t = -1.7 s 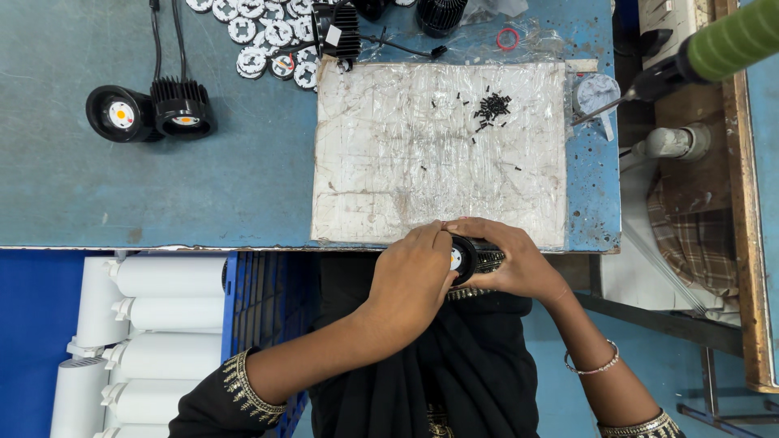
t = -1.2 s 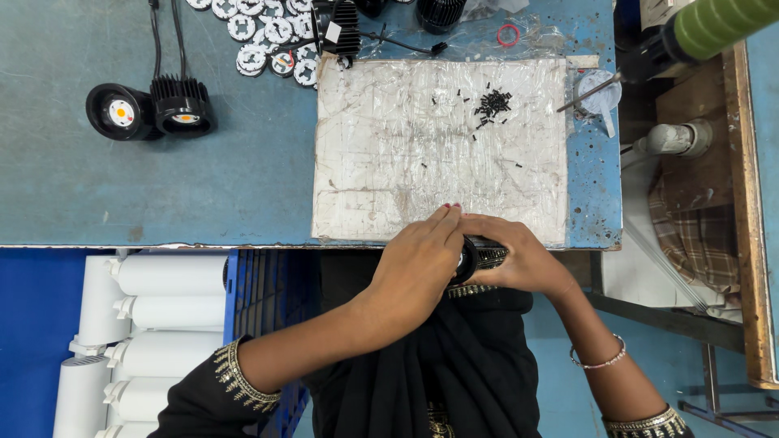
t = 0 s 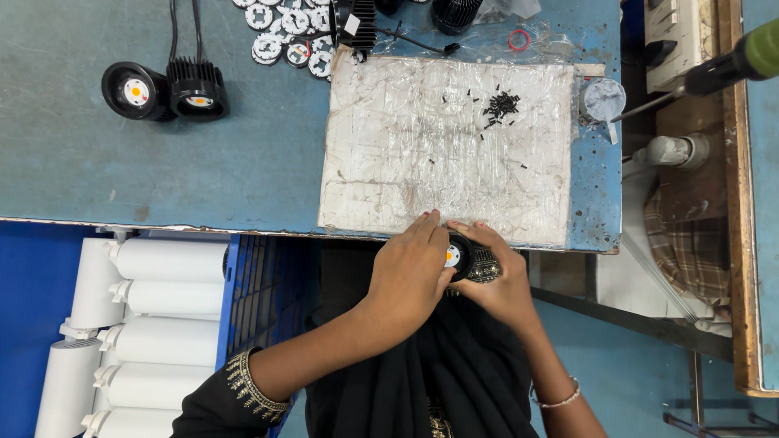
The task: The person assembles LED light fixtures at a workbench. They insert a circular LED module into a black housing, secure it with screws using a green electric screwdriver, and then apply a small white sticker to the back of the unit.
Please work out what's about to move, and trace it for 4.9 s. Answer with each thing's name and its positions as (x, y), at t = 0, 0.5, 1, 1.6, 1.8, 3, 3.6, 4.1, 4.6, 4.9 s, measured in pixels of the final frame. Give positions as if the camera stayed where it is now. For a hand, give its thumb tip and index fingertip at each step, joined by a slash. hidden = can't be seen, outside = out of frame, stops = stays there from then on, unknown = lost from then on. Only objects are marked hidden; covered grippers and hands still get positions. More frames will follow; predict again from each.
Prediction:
black LED light housing: (455, 257) (455, 254) (457, 263) (457, 248) (458, 249) (461, 272) (467, 326) (471, 354) (475, 365) (479, 367)
left hand: (451, 274)/(442, 234) (445, 273)/(441, 240) (444, 271)/(444, 244) (444, 255)/(444, 232) (446, 259)/(452, 230) (448, 269)/(450, 255) (437, 335)/(442, 310) (438, 369)/(464, 319) (432, 371)/(459, 328) (441, 369)/(468, 334)
right hand: (443, 278)/(461, 228) (433, 273)/(467, 234) (441, 280)/(447, 230) (439, 265)/(458, 221) (437, 267)/(461, 215) (437, 291)/(461, 239) (439, 345)/(452, 288) (448, 374)/(456, 311) (450, 376)/(452, 320) (453, 381)/(453, 328)

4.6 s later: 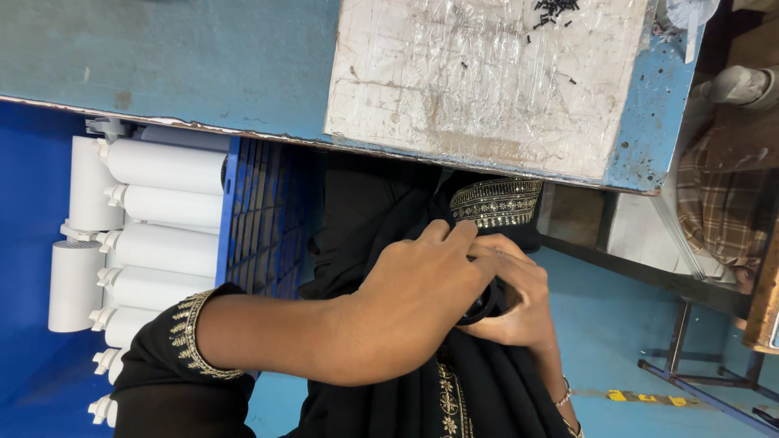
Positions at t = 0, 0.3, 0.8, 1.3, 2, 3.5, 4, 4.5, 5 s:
black LED light housing: (482, 304) (486, 306) (471, 307) (466, 302) (467, 295) (487, 298) (503, 178) (505, 145) (505, 140)
left hand: (435, 305)/(472, 264) (446, 305)/(480, 271) (451, 291)/(501, 272) (451, 306)/(484, 280) (443, 305)/(456, 275) (485, 300)/(504, 276) (484, 177)/(532, 152) (490, 158)/(508, 126) (486, 151)/(508, 120)
right hand: (451, 312)/(462, 255) (454, 318)/(462, 264) (458, 314)/(460, 271) (456, 317)/(458, 269) (460, 326)/(455, 260) (492, 297)/(486, 257) (507, 200)/(498, 147) (518, 176)/(504, 108) (485, 171)/(516, 103)

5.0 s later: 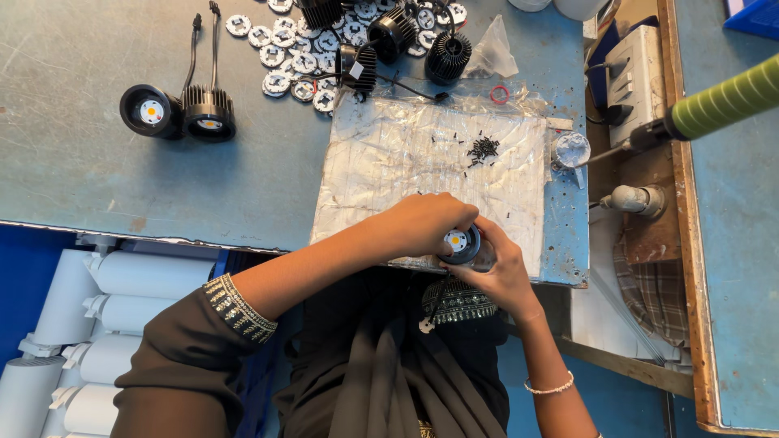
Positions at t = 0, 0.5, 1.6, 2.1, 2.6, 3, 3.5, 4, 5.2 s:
green electric screwdriver: (723, 105) (723, 105) (723, 105) (723, 105) (723, 105) (723, 105) (723, 105) (723, 105) (660, 262)
right hand: (447, 266)/(462, 215) (451, 266)/(458, 217) (491, 236)/(487, 226) (463, 243)/(471, 240) (460, 245)/(465, 243) (447, 258)/(459, 249) (479, 260)/(474, 236) (767, 175)/outside (747, 330)/(643, 208)

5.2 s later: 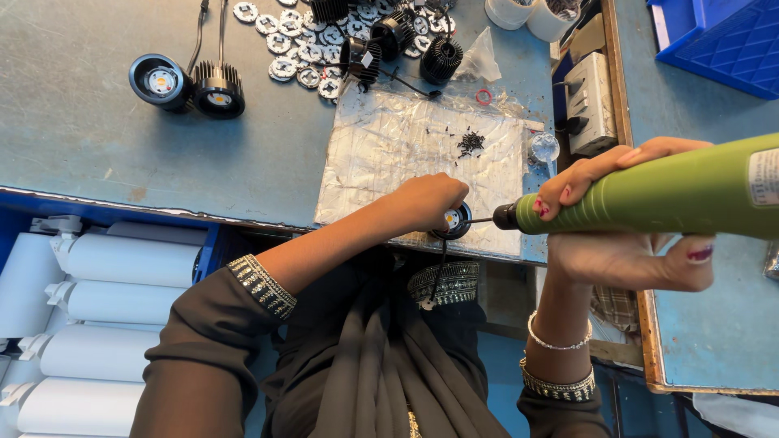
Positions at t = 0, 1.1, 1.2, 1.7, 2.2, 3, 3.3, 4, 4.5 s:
green electric screwdriver: (669, 195) (643, 180) (643, 171) (657, 143) (626, 107) (645, 104) (699, 133) (735, 198) (768, 224)
left hand: (441, 228)/(450, 206) (445, 228)/(450, 205) (443, 229)/(448, 206) (441, 226)/(447, 205) (439, 225)/(448, 208) (441, 227)/(445, 208) (443, 229)/(446, 208) (477, 245)/(448, 184) (455, 237)/(486, 172)
right hand: (721, 247)/(640, 173) (666, 247)/(587, 161) (647, 236)/(591, 152) (663, 190)/(595, 138) (639, 157)/(580, 106) (675, 150)/(592, 103) (774, 177)/(650, 132) outside/(695, 187) outside/(712, 215)

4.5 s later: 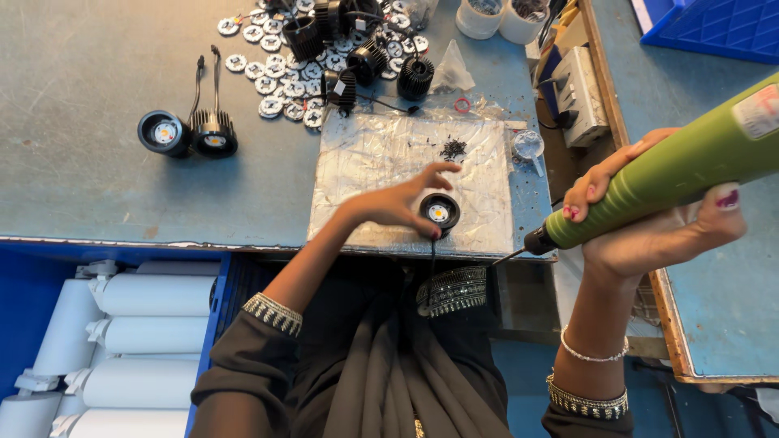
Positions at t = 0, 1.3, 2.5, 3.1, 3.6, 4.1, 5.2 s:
green electric screwdriver: (676, 168) (691, 111) (592, 78) (583, 74) (582, 74) (584, 71) (618, 68)
left hand: (433, 235)/(453, 169) (462, 219)/(459, 189) (428, 220)/(452, 172) (429, 233)/(451, 181) (431, 231)/(445, 180) (429, 231)/(439, 179) (452, 217)/(451, 208)
right hand: (741, 203)/(639, 171) outside/(669, 103) (638, 88)/(554, 82) (624, 88)/(546, 77) (618, 93)/(542, 81) (623, 86)/(545, 81) (678, 91)/(574, 74)

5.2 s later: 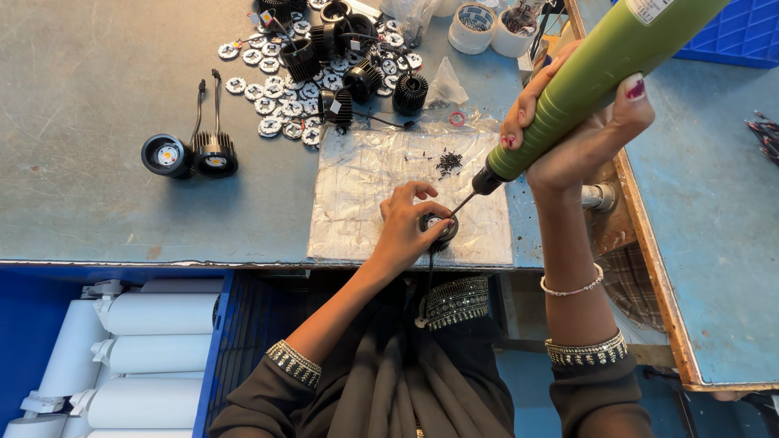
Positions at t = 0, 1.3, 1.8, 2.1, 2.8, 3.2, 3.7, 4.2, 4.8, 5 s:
green electric screwdriver: (590, 75) (556, 73) (547, 75) (545, 76) (545, 81) (551, 84) (539, 81) (524, 74) (613, 66) (627, 61)
left hand: (448, 226)/(447, 218) (435, 225)/(447, 218) (448, 245)/(439, 219) (449, 251)/(441, 217) (446, 247)/(442, 218) (446, 247)/(441, 220) (446, 247)/(440, 219) (446, 247)/(440, 220) (435, 197)/(437, 194) (453, 184)/(444, 178)
right hand: (647, 94)/(550, 83) (588, 88)/(518, 77) (580, 87)/(510, 84) (572, 91)/(509, 88) (572, 105)/(504, 96) (575, 102)/(510, 96) (564, 100)/(504, 92) (542, 92)/(490, 91) (672, 88)/(565, 79) (679, 86)/(570, 84)

